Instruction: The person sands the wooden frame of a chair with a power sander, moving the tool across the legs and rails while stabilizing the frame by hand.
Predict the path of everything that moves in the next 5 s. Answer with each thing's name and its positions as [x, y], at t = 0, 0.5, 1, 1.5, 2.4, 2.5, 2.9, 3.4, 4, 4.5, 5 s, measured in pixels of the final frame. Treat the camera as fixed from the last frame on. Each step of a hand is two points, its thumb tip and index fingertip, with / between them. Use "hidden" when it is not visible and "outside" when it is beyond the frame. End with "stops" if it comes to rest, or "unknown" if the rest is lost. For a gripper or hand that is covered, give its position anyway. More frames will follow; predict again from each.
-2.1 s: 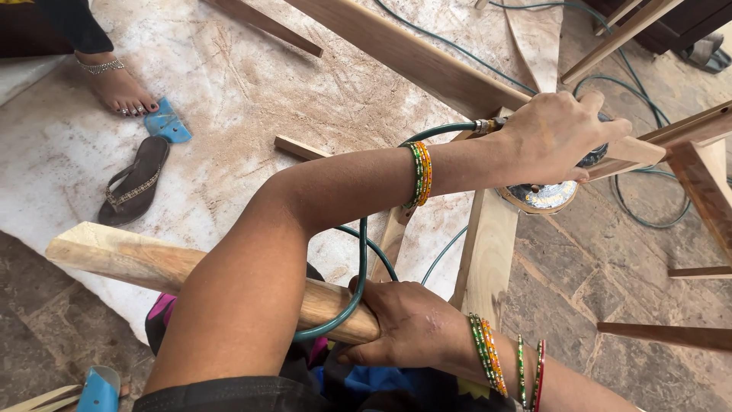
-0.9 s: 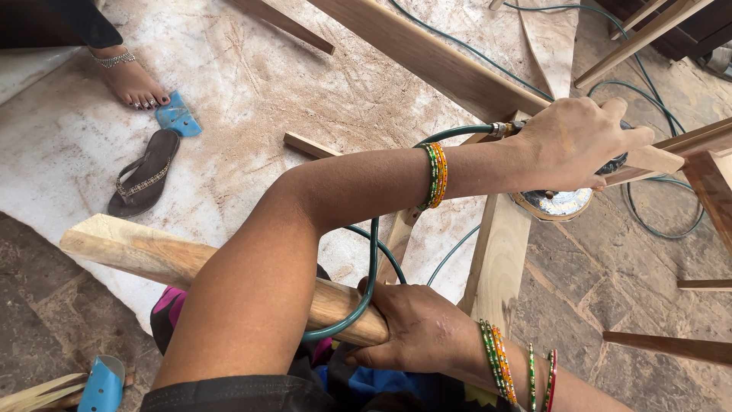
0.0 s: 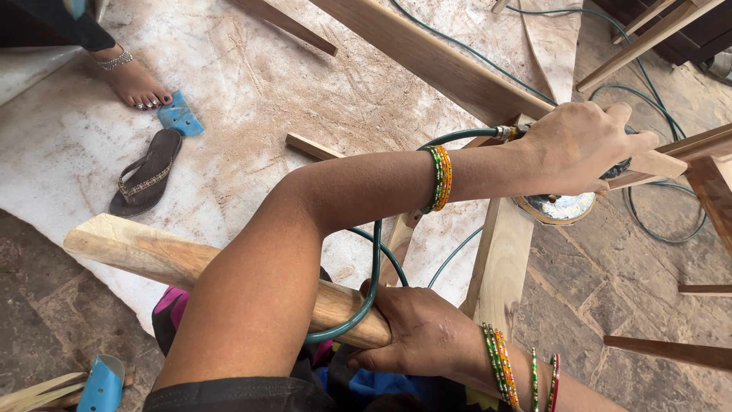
left hand: [604, 192]/[644, 132] [607, 192]/[653, 131] stops

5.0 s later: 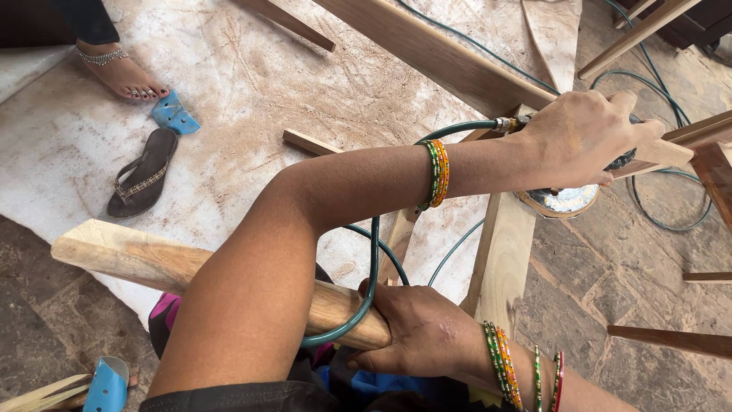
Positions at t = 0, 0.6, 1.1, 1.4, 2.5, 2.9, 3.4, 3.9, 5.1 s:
pneumatic orbital disc sander: [567, 177] [566, 178] [564, 177] [569, 177] [573, 165] [542, 115] [503, 52] [461, 31] [501, 57]
right hand: [354, 373]/[362, 320] [354, 374]/[362, 320] [355, 372]/[363, 318] [359, 368]/[366, 316] [345, 352]/[350, 292] [330, 348]/[347, 298] [329, 344]/[340, 287] [326, 348]/[332, 275] [312, 350]/[320, 302]

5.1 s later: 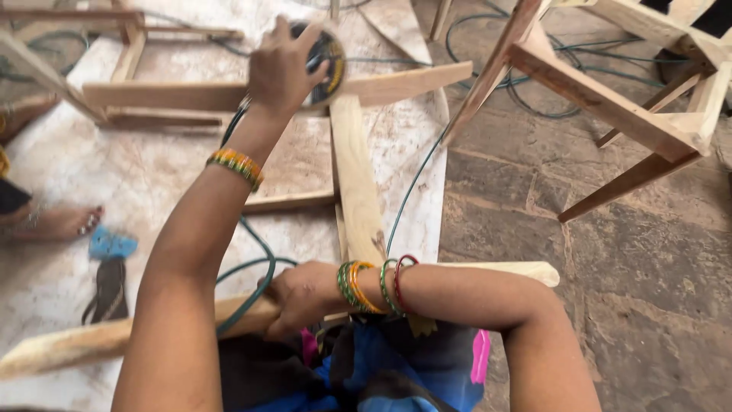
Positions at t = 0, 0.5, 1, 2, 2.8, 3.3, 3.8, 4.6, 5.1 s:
pneumatic orbital disc sander: [313, 63] [313, 53] [294, 47] [269, 57] [257, 55] [249, 60] [246, 54] [229, 62] [227, 65]
left hand: [325, 68]/[320, 30] [329, 38]/[317, 11] [311, 40]/[296, 1] [278, 42]/[263, 22] [266, 46]/[249, 14] [260, 51]/[247, 25] [255, 42]/[235, 12] [241, 43]/[218, 27] unknown
right hand: [270, 342]/[272, 308] [271, 328]/[278, 295] [278, 320]/[275, 283] [289, 315]/[283, 281] [282, 336]/[281, 298] [288, 327]/[288, 293] [286, 332]/[281, 292] [293, 329]/[293, 296] [291, 336]/[291, 298]

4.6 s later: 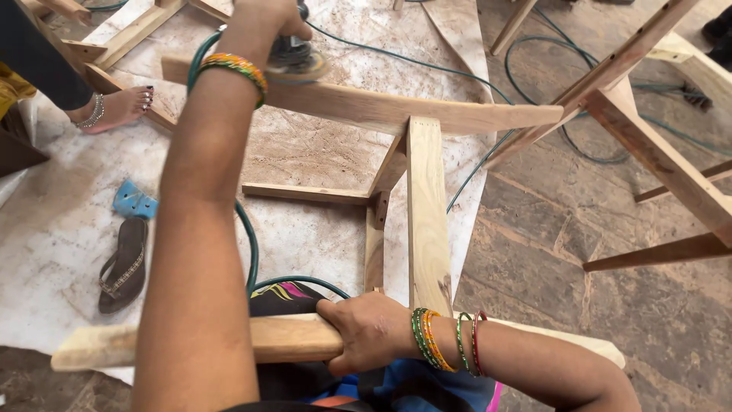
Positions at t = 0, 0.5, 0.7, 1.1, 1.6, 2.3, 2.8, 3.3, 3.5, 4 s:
pneumatic orbital disc sander: [292, 53] [295, 60] [297, 64] [264, 43] [240, 46] [222, 37] [222, 39] [201, 33] [180, 44] [194, 33]
right hand: [334, 366]/[334, 326] [329, 371]/[330, 326] [329, 378]/[331, 331] [332, 381]/[332, 331] [338, 379]/[337, 338] [328, 382]/[329, 334] [331, 379]/[334, 339] [329, 385]/[331, 337] [330, 386]/[330, 339] [339, 384]/[338, 343]

